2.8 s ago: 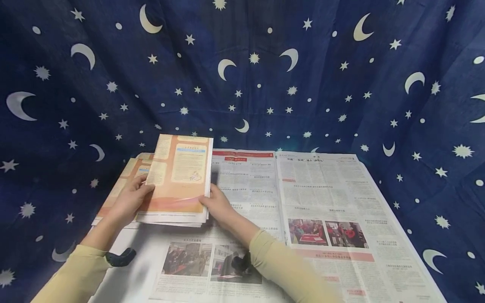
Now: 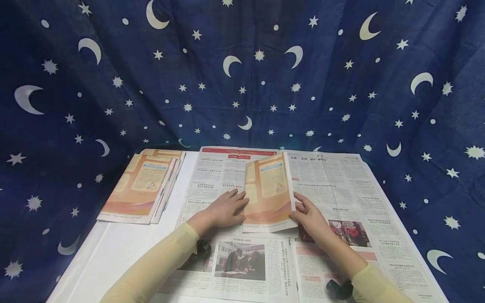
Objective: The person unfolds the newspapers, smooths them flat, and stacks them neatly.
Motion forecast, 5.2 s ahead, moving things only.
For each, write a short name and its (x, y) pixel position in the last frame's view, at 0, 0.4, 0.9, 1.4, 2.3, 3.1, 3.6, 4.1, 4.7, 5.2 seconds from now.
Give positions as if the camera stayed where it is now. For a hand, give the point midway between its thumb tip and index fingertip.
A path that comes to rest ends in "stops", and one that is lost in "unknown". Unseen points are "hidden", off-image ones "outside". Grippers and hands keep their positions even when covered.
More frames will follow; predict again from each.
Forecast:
newspaper with orange back page: (269, 193) (265, 191) (257, 192) (247, 189) (242, 196) (242, 197) (243, 198) (243, 197) (245, 196) (247, 195)
left hand: (249, 209) (248, 206) (231, 170) (208, 166) (198, 185) (194, 187) (198, 188) (203, 184) (202, 169) (205, 161)
right hand: (293, 203) (286, 204) (255, 191) (221, 195) (209, 210) (299, 197) (299, 199) (298, 195) (297, 179) (298, 173)

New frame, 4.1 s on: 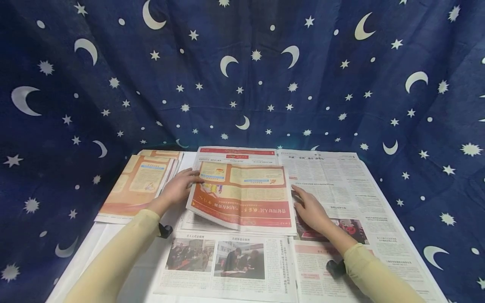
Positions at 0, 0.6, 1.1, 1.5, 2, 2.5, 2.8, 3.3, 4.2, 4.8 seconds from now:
newspaper with orange back page: (241, 196) (243, 196) (246, 195) (251, 194) (256, 196) (257, 199) (257, 202) (257, 206) (256, 208) (251, 209)
left hand: (201, 184) (200, 169) (203, 161) (208, 156) (212, 160) (210, 175) (210, 178) (210, 181) (258, 211) (262, 209)
right hand: (296, 194) (295, 178) (296, 172) (302, 172) (304, 177) (304, 179) (304, 181) (305, 186) (303, 184) (292, 187)

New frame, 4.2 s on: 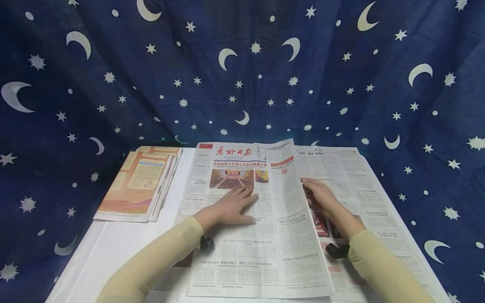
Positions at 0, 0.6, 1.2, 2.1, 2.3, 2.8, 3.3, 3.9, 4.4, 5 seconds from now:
newspaper with orange back page: (256, 205) (251, 205) (252, 208) (265, 213) (273, 212) (268, 212) (265, 210) (266, 209) (277, 210) (280, 209)
left hand: (258, 207) (262, 206) (275, 187) (279, 196) (276, 192) (250, 177) (205, 167) (177, 178) (174, 192) (178, 196)
right hand: (303, 180) (292, 183) (289, 188) (295, 185) (303, 189) (318, 191) (354, 192) (380, 194) (393, 195) (399, 201)

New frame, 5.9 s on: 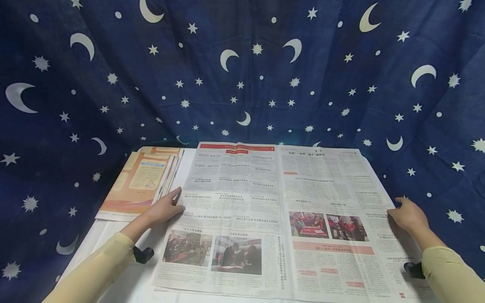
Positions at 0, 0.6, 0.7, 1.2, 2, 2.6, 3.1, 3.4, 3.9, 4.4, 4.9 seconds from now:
newspaper with orange back page: (138, 185) (138, 185) (138, 185) (138, 185) (138, 185) (141, 185) (142, 185) (142, 184) (146, 179) (168, 167) (210, 175)
left hand: (182, 199) (180, 200) (177, 198) (155, 186) (123, 193) (119, 195) (114, 191) (113, 190) (115, 181) (139, 170) (183, 177)
right hand: (401, 207) (404, 207) (408, 203) (376, 184) (226, 206) (193, 200) (188, 200) (189, 200) (193, 199) (203, 182) (234, 178)

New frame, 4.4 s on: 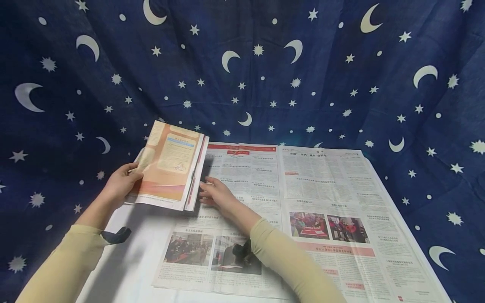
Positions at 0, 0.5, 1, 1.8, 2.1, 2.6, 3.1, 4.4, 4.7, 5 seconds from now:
newspaper with orange back page: (170, 166) (211, 175) (243, 181) (264, 196) (264, 198) (264, 199) (263, 199) (261, 196) (255, 192) (246, 191)
left hand: (141, 169) (185, 176) (218, 185) (242, 197) (241, 199) (241, 201) (241, 205) (245, 202) (241, 178) (225, 167)
right hand: (203, 181) (235, 178) (268, 182) (290, 197) (290, 198) (291, 198) (296, 197) (280, 212) (265, 203) (240, 200)

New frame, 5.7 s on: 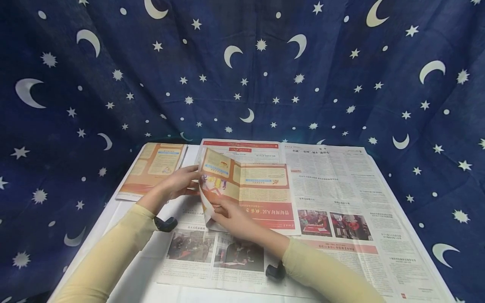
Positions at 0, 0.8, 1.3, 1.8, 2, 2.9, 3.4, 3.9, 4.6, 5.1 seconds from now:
newspaper with orange back page: (242, 192) (240, 196) (246, 198) (253, 202) (253, 203) (253, 203) (253, 203) (254, 200) (256, 196) (257, 191)
left hand: (202, 171) (196, 181) (200, 184) (207, 185) (206, 185) (211, 193) (209, 189) (209, 175) (209, 160) (212, 150)
right hand: (212, 207) (305, 193) (307, 196) (310, 199) (310, 199) (312, 196) (308, 197) (305, 183) (309, 169) (311, 165)

